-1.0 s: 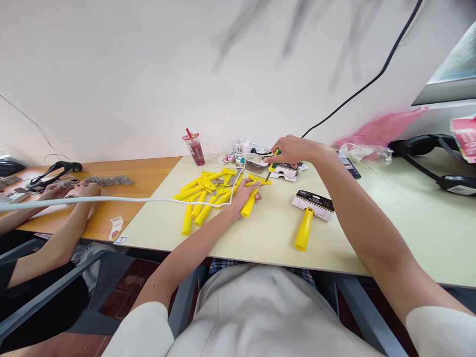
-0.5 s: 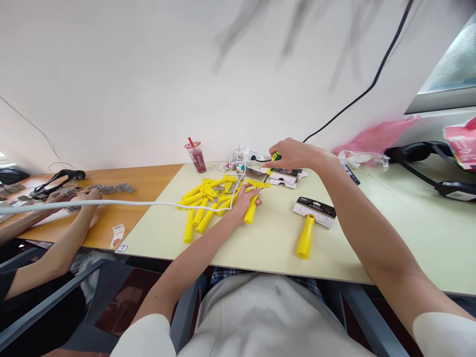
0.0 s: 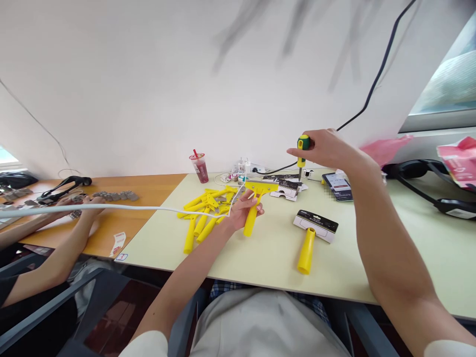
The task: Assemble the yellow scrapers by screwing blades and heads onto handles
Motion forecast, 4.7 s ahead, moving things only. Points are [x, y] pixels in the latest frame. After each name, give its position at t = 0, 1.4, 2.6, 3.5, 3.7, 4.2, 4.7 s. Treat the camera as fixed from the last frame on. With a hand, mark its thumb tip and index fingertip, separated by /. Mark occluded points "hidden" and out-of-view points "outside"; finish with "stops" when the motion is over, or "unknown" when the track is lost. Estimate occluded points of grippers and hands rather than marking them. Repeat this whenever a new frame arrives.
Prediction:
green and yellow screwdriver: [303, 152] [274, 187] [266, 184] [267, 181] [267, 180] [269, 177] [270, 176]
yellow scraper: [254, 210] [237, 194] [254, 202] [257, 205] [259, 209] [268, 215] [268, 218]
black and white packaging card: [285, 192] [269, 203] [258, 207] [255, 198] [256, 195] [260, 194] [262, 195]
left hand: [260, 200]/[254, 193] [228, 181]/[232, 174] [247, 186]/[245, 181] [244, 187]/[237, 181] [245, 185]/[245, 184] [250, 186]/[254, 185] [254, 188]/[258, 184]
right hand: [288, 150]/[302, 152] [277, 205]/[278, 194] [260, 201]/[266, 192] [260, 198]/[267, 190] [261, 196]/[269, 188] [262, 192]/[270, 185] [265, 191]/[270, 184]

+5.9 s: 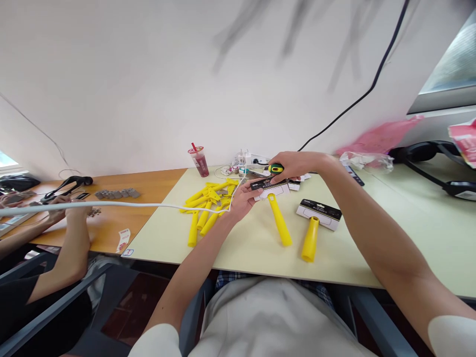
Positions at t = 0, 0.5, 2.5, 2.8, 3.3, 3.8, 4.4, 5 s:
green and yellow screwdriver: [276, 169] [279, 175] [306, 144] [297, 152] [277, 168] [286, 157] [287, 155] [283, 162]
yellow scraper: [277, 215] [279, 226] [316, 226] stops
black and white packaging card: [268, 187] [276, 195] [305, 199] stops
yellow scraper: hidden hidden [257, 183] [273, 194] [267, 194] [280, 183] [282, 183] [278, 196]
yellow scraper head plate: hidden hidden hidden hidden [231, 182] [232, 182] [251, 183] [259, 177]
left hand: [265, 190]/[263, 178] [270, 194]/[270, 186] [259, 192]/[259, 185] [275, 182]/[270, 179] [263, 181]/[263, 182] [232, 191]/[232, 190] [246, 181]/[245, 180] [253, 177]/[252, 173]
right hand: [270, 186]/[279, 175] [272, 195]/[282, 184] [292, 161]/[296, 156] [286, 168]/[297, 160] [268, 185]/[280, 179] [276, 173]/[290, 171] [275, 170]/[294, 169] [273, 178]/[292, 172]

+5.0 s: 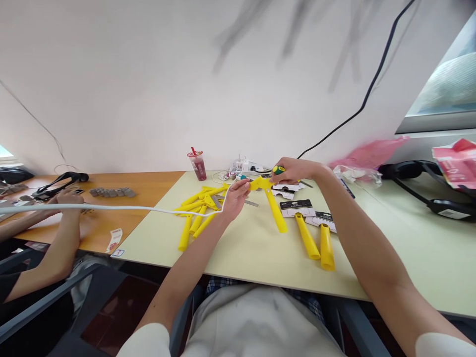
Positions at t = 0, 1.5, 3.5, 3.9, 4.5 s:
green and yellow screwdriver: [278, 172] [269, 186] [287, 173] [289, 199] [291, 232]
yellow scraper: [272, 203] [274, 194] [280, 187] [283, 201] [287, 219]
left hand: [249, 184]/[248, 180] [252, 188]/[251, 180] [250, 202]/[254, 203] [255, 206]/[251, 206] [251, 206]/[247, 207]
right hand: [268, 186]/[286, 182] [264, 201]/[271, 195] [267, 168]/[273, 178] unknown

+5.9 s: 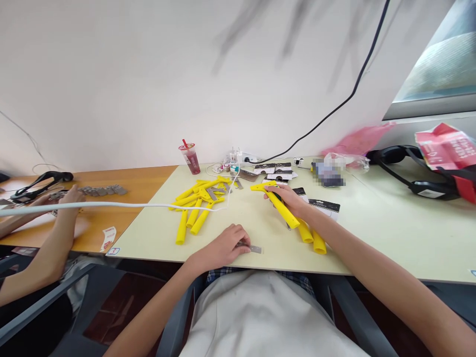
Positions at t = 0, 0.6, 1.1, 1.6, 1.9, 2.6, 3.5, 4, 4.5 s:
yellow scraper: [280, 206] [280, 206] [278, 209] [279, 212] stops
thin metal blade: [254, 249] [246, 222] [245, 192] [244, 190] [242, 189] [248, 189] stops
left hand: [251, 249]/[252, 249] [245, 227]/[253, 221] [256, 182]/[253, 185] [250, 180]/[250, 182] [248, 179]/[248, 182] [255, 181]/[253, 185] [260, 188]/[258, 193] [257, 184]/[257, 189] [258, 185]/[256, 189]
right hand: [262, 190]/[267, 191] [262, 188]/[266, 191] [257, 194]/[262, 196] [256, 197]/[262, 197] [257, 197]/[262, 197] [255, 197]/[263, 199] [256, 200]/[260, 203] stops

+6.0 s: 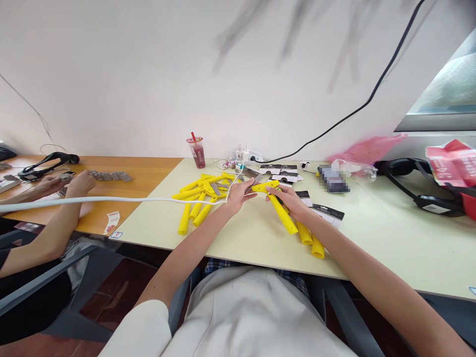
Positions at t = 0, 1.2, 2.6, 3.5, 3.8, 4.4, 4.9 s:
left hand: [257, 178]/[256, 183] [263, 184]/[261, 187] [240, 190]/[244, 194] [242, 185]/[244, 187] [242, 184]/[244, 186] [260, 186]/[259, 189] [263, 189]/[261, 189]
right hand: [264, 190]/[267, 192] [263, 192]/[268, 196] [271, 180]/[275, 187] [270, 181]/[273, 188] [269, 182]/[272, 188] [264, 187]/[268, 193] [264, 187]/[269, 194]

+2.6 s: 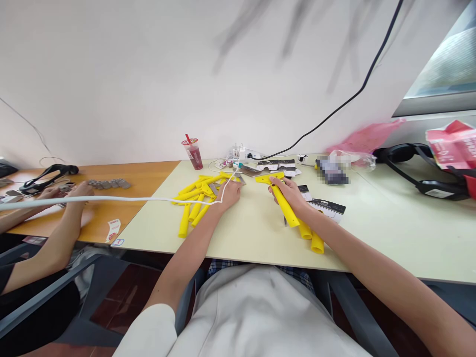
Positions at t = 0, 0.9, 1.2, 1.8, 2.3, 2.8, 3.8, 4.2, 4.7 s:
yellow scraper: [282, 201] [282, 202] [282, 203] [283, 205] [283, 205] [282, 203] [282, 204] [282, 210] [281, 214]
left hand: [239, 188]/[243, 192] [240, 184]/[242, 185] [240, 183]/[243, 184] [257, 183]/[257, 186] [260, 186]/[258, 186] [226, 180]/[230, 181] [237, 190]/[237, 191] [246, 179]/[247, 183] [265, 190]/[261, 192]
right hand: [268, 176]/[273, 183] [266, 177]/[270, 184] [265, 179]/[270, 184] [261, 184]/[266, 190] [261, 184]/[267, 191] [266, 179]/[269, 186] [265, 180]/[267, 186] [256, 191]/[261, 196] [254, 198]/[259, 203]

